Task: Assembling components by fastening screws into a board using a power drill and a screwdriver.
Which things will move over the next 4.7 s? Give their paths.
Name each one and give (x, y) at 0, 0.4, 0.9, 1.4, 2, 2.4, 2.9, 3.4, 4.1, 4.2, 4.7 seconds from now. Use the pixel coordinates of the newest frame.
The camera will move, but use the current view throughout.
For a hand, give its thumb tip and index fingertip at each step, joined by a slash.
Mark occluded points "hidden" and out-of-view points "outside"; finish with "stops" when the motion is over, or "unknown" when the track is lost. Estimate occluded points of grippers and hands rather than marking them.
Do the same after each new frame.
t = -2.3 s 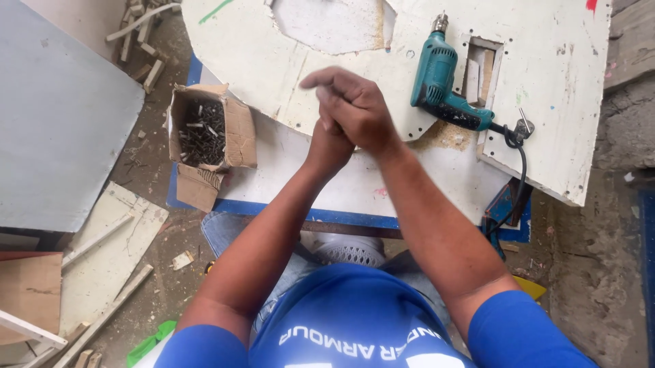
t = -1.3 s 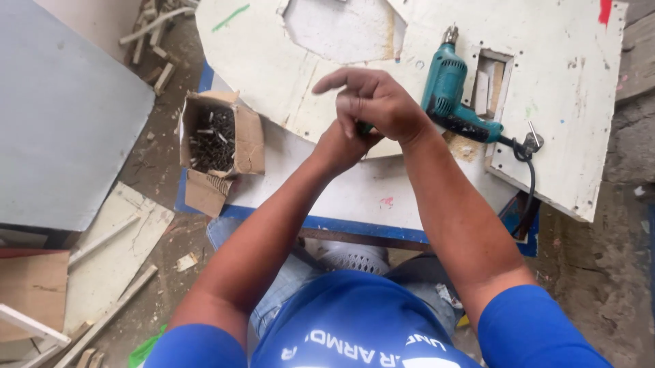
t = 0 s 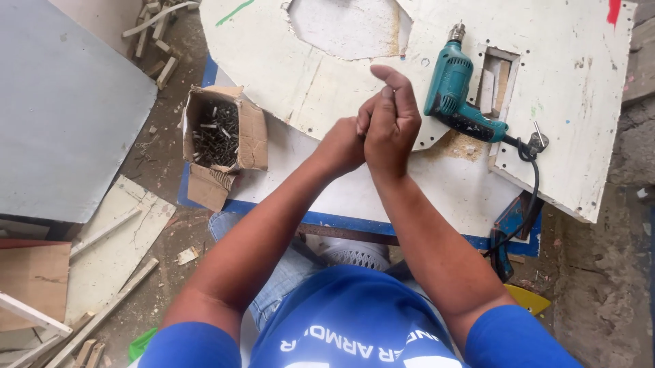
green-handled screwdriver: hidden hidden (353, 130) (368, 123) hidden hidden hidden (371, 128) (389, 169) (393, 178) (408, 213)
left hand: (370, 136)/(368, 145) (366, 134)/(362, 144) (362, 137)/(357, 150) (375, 128)/(369, 140) (383, 136)/(368, 134) (375, 137)/(362, 145) (380, 133)/(368, 144) (384, 123)/(383, 120) (378, 145)/(375, 135) (371, 151)/(368, 140) (354, 147)/(351, 123)
right hand: (384, 90)/(366, 72) (342, 115)/(316, 103) (342, 98)/(320, 84) (370, 66)/(355, 63) (343, 95)/(321, 91) (381, 77)/(365, 69) (366, 81)/(349, 68) (349, 112)/(325, 69) (380, 75)/(378, 60) (364, 76)/(356, 69) (373, 203)/(387, 204)

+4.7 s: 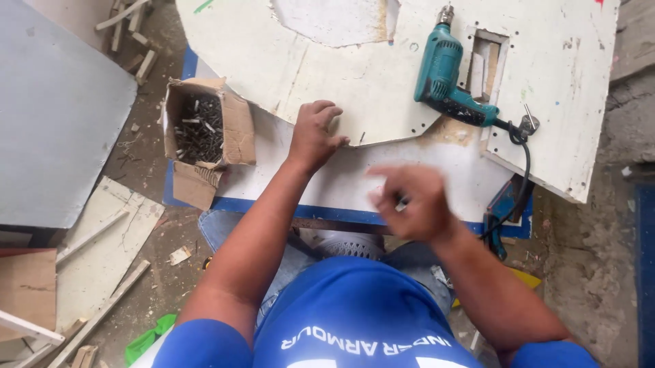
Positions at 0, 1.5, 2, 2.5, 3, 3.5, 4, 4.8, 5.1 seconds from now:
green-handled screwdriver: (401, 200) (472, 105) (464, 104) (460, 105) (456, 100) (462, 102) (466, 103) (487, 108) (481, 109)
left hand: (344, 136)/(339, 111) (441, 126)/(445, 127) (433, 123)/(423, 127) (454, 121)/(457, 119) (454, 115)/(449, 120) (462, 123)/(454, 125) (479, 111)/(469, 122) (497, 129)/(490, 127) (491, 118)/(484, 117)
right hand: (365, 192)/(379, 192) (512, 46)/(495, 59) (500, 42)/(479, 56) (529, 53)/(503, 47) (503, 40)/(488, 27) (477, 108)/(474, 88) (486, 109)/(475, 86) (485, 121)/(511, 96) (473, 97)/(518, 110)

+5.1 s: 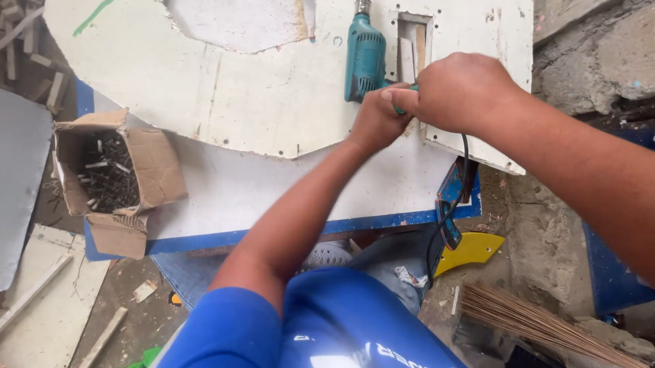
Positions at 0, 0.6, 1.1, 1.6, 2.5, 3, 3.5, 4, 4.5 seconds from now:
green-handled screwdriver: (403, 104) (388, 109) (394, 112) (399, 116) (393, 124) (395, 116) (386, 119) (391, 101) (389, 100)
left hand: (416, 110)/(409, 110) (413, 127)/(406, 113) (402, 124)/(398, 132) (345, 148)/(336, 116) (331, 149)/(341, 129) (327, 145)/(337, 126) stops
right hand: (389, 96)/(437, 102) (406, 107)/(393, 91) (419, 112)/(391, 111) (399, 109)/(405, 121) (391, 123)/(393, 118) (414, 120)/(387, 117) (430, 124)/(390, 115) (396, 96)/(389, 98) (395, 100)/(390, 104)

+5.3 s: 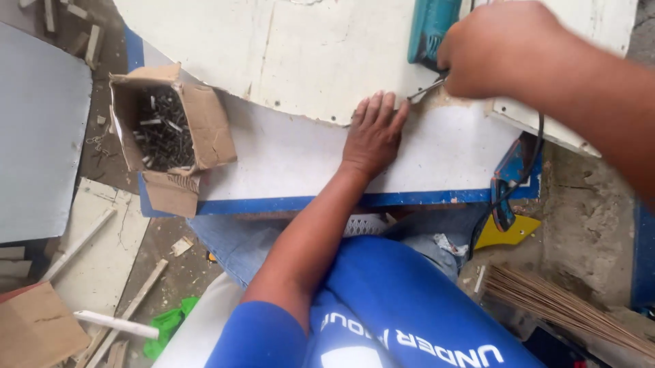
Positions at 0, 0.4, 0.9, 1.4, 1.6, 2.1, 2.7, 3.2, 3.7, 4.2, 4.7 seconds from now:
green-handled screwdriver: (436, 84) (505, 150) (446, 150) (442, 148) stops
left hand: (396, 125)/(405, 101) (395, 129)/(411, 101) (354, 118)/(347, 107) (356, 112)/(353, 120) (359, 116)/(357, 124) (357, 106)/(355, 117) (361, 110)/(352, 117) (362, 111)/(354, 121) (365, 115)/(355, 125) stops
right hand: (459, 75)/(460, 71) (506, 172)/(511, 141) (430, 183)/(452, 153) (423, 174)/(444, 149) stops

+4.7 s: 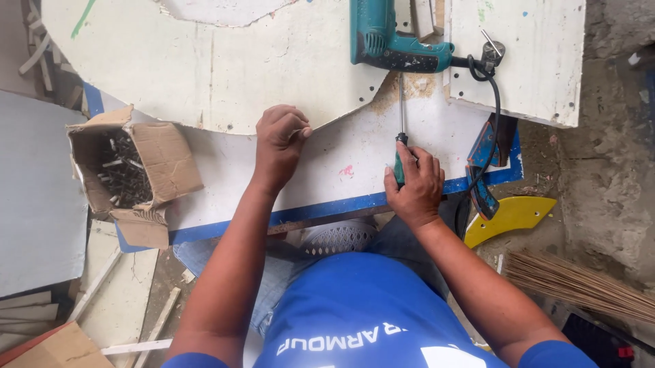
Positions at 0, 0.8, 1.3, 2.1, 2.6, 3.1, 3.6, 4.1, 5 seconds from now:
left hand: (313, 125)/(305, 134) (291, 129)/(293, 98) (277, 129)/(269, 89) (279, 129)/(268, 87) (277, 127)/(266, 90) (312, 123)/(309, 126) (308, 118)/(307, 126) (309, 119)/(306, 126) (316, 122)/(310, 127)
right hand: (389, 170)/(398, 142) (338, 145)/(340, 115) (293, 121)/(296, 120) (299, 121)/(306, 127) (310, 137)/(313, 122) (390, 163)/(406, 137) (389, 164)/(402, 139) (388, 164)/(401, 139) (388, 164)/(397, 140)

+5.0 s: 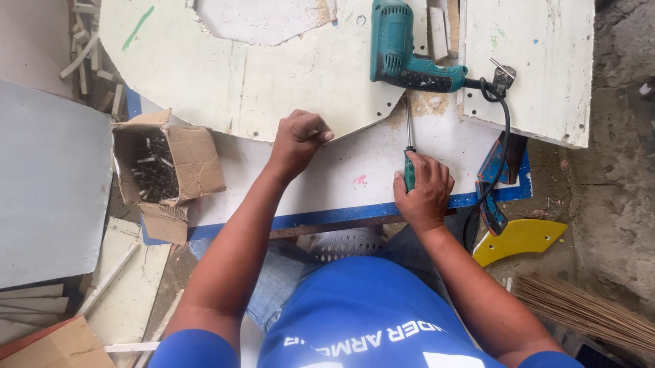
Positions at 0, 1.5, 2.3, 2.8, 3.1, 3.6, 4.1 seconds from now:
teal corded power drill: (396, 51) (395, 49) (411, 217) (379, 220) (397, 163) (395, 168) (384, 174)
left hand: (332, 132)/(326, 136) (298, 184)/(294, 175) (302, 208)/(322, 210) (397, 184)/(369, 172) (426, 193)/(390, 139) (405, 191)/(387, 151) (372, 209)/(361, 169)
right hand: (398, 175)/(407, 152) (420, 97)/(423, 46) (442, 242)/(437, 204) (410, 262)/(400, 195) (367, 232)/(400, 194) (362, 228)/(395, 194) (384, 220)/(404, 170)

